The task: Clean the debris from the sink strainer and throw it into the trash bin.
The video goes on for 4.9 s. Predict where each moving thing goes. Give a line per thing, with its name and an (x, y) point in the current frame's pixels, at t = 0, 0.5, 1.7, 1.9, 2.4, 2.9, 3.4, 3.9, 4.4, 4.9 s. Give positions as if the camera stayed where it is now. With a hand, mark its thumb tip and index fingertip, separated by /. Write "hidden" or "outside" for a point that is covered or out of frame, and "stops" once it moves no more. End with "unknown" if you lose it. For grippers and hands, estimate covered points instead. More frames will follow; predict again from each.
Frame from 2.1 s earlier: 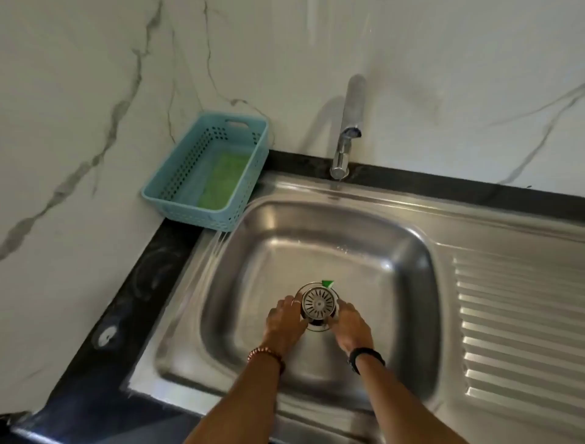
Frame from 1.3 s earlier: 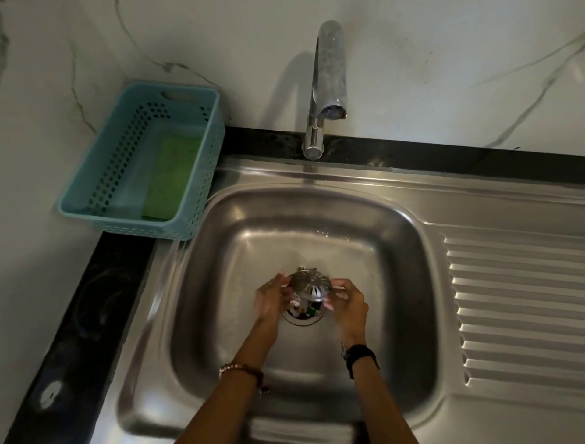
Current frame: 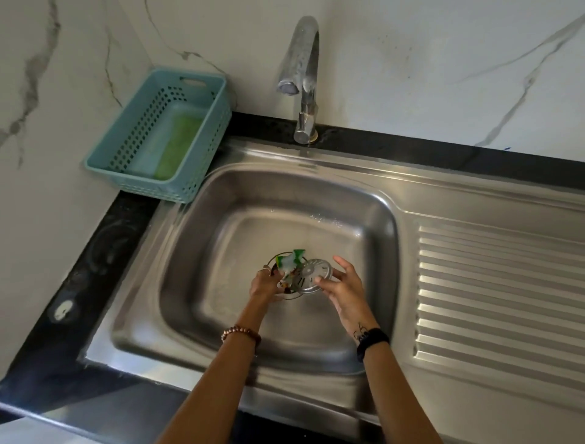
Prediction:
round steel sink strainer: (314, 275) (402, 239) (440, 234) stops
green printed wrapper: (285, 263) (285, 263) (285, 263) (284, 261) (281, 256) (279, 252) (238, 258) outside outside outside
small green-yellow wrapper scrap: hidden hidden hidden hidden hidden (285, 278) (228, 262) outside outside outside
left hand: (284, 271)/(282, 270) (385, 242)/(382, 230) (297, 266)/(284, 255) (293, 257)/(290, 252) (280, 262)/(284, 255) (277, 261)/(274, 260) (220, 257)/(224, 252) outside outside outside
right hand: (313, 281)/(329, 257) (414, 250)/(426, 231) (323, 272)/(319, 268) (320, 273)/(315, 270) (298, 278)/(304, 280) (294, 277)/(299, 284) (250, 266)/(244, 275) outside outside outside

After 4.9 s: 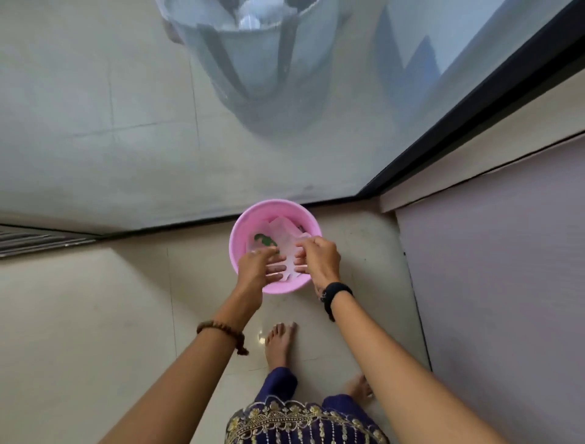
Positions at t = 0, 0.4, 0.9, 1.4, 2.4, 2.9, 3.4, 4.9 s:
small green-yellow wrapper scrap: (320, 277) (387, 374) hidden hidden hidden hidden hidden hidden
green and pink wrapper: hidden hidden hidden hidden outside hidden (426, 244) (278, 251)
small white scrap: hidden hidden hidden hidden outside hidden (492, 343) hidden
left hand: (276, 252)/(280, 250) outside unknown

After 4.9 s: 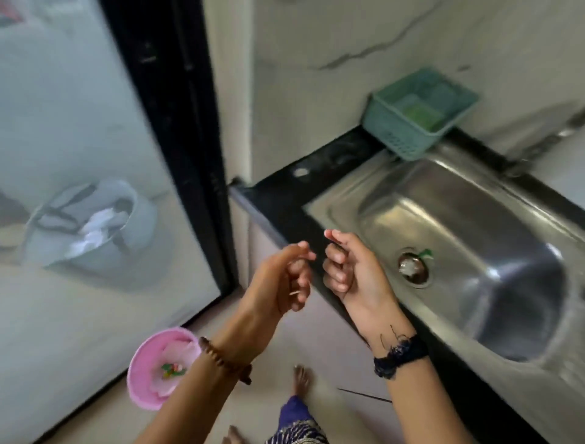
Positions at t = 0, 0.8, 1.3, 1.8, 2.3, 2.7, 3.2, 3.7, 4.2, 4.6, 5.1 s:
small red wrapper scrap: hidden hidden (406, 258) (432, 232) (200, 340) (140, 389) hidden hidden hidden hidden hidden
orange and white wrapper: (423, 263) (423, 263) (425, 266) (450, 234) (222, 336) (154, 375) hidden hidden hidden hidden hidden
left hand: (307, 248)/(313, 264) (421, 247)/(418, 250) (405, 257)/(400, 256) (423, 232)/(434, 234) (200, 345)/(195, 356) (141, 387)/(140, 389) (149, 377)/(159, 374) (177, 299)/(173, 313) (444, 227)/(457, 234) (425, 262)/(414, 257) (400, 257)/(396, 256)
right hand: (330, 234)/(325, 236) (444, 260)/(437, 263) (431, 266)/(428, 274) (446, 237)/(445, 246) (216, 344)/(219, 343) (152, 377)/(152, 377) (172, 360)/(166, 362) (200, 285)/(193, 295) (461, 225)/(449, 222) (440, 260)/(433, 252) (429, 260)/(418, 257)

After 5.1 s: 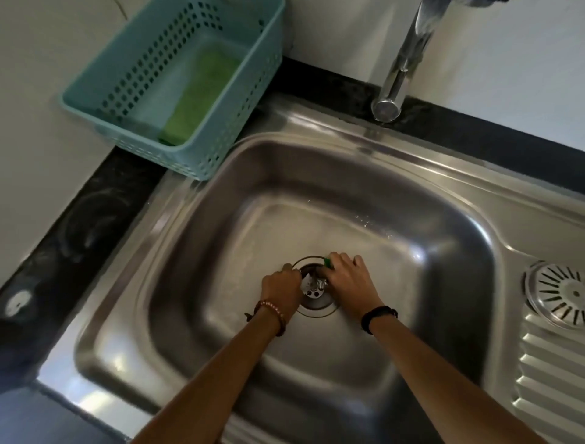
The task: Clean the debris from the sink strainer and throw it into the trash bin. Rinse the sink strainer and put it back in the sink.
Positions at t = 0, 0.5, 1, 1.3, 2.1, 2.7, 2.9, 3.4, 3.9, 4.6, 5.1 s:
silver wrapper scrap: (306, 281) (293, 278) (292, 283) (287, 284) outside outside hidden hidden hidden hidden hidden
green and silver candy wrapper: (327, 264) (314, 283) hidden hidden outside outside outside outside hidden hidden hidden
left hand: (293, 281)/(293, 276) (288, 281)/(280, 280) (289, 287)/(280, 287) (283, 294)/(277, 289) outside outside outside outside unknown
right hand: (330, 270)/(319, 266) (324, 280)/(313, 269) (323, 283)/(319, 280) (326, 281)/(325, 281) outside outside outside outside unknown

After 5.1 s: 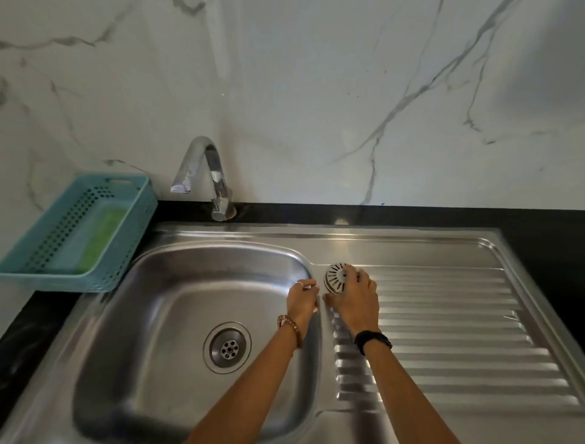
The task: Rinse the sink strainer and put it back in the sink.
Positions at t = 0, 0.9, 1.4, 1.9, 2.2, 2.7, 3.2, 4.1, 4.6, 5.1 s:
round steel sink strainer: (340, 278) (217, 275) (219, 254) (217, 282) (216, 282) (214, 284) (212, 286) (213, 284) (225, 330) (223, 345)
left hand: (316, 290)/(318, 284) (205, 279)/(207, 271) (208, 255)/(209, 247) (206, 292)/(211, 282) (203, 280)/(212, 271) (203, 298)/(208, 290) (202, 294)/(206, 292) (201, 283)/(202, 292) (207, 336)/(207, 306) (201, 374)/(205, 328)
right hand: (326, 292)/(346, 266) (207, 235)/(225, 201) (218, 231)/(205, 192) (216, 273)/(214, 269) (219, 284)/(213, 287) (221, 284)/(216, 274) (223, 275)/(216, 272) (228, 246)/(221, 238) (231, 326)/(232, 323) (242, 340)/(241, 338)

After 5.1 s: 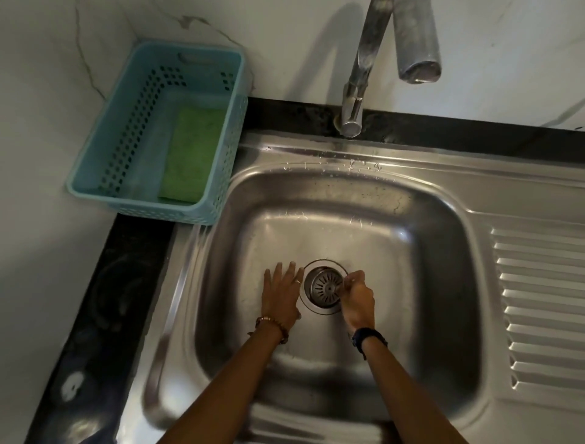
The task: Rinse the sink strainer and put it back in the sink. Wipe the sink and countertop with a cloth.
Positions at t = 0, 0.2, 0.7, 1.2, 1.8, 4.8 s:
green cloth: (192, 154) (192, 154) (192, 154) (192, 154) (196, 131) (358, 162)
left hand: (298, 312)/(298, 265) (298, 311)/(299, 264) (310, 287)/(308, 272) (252, 227)/(267, 197) (142, 181)/(112, 134) (220, 161)/(208, 132)
right hand: (348, 286)/(347, 283) (338, 295)/(341, 287) (321, 275)/(324, 280) (271, 218)/(258, 213) (159, 166)/(182, 157) (325, 164)/(324, 143)

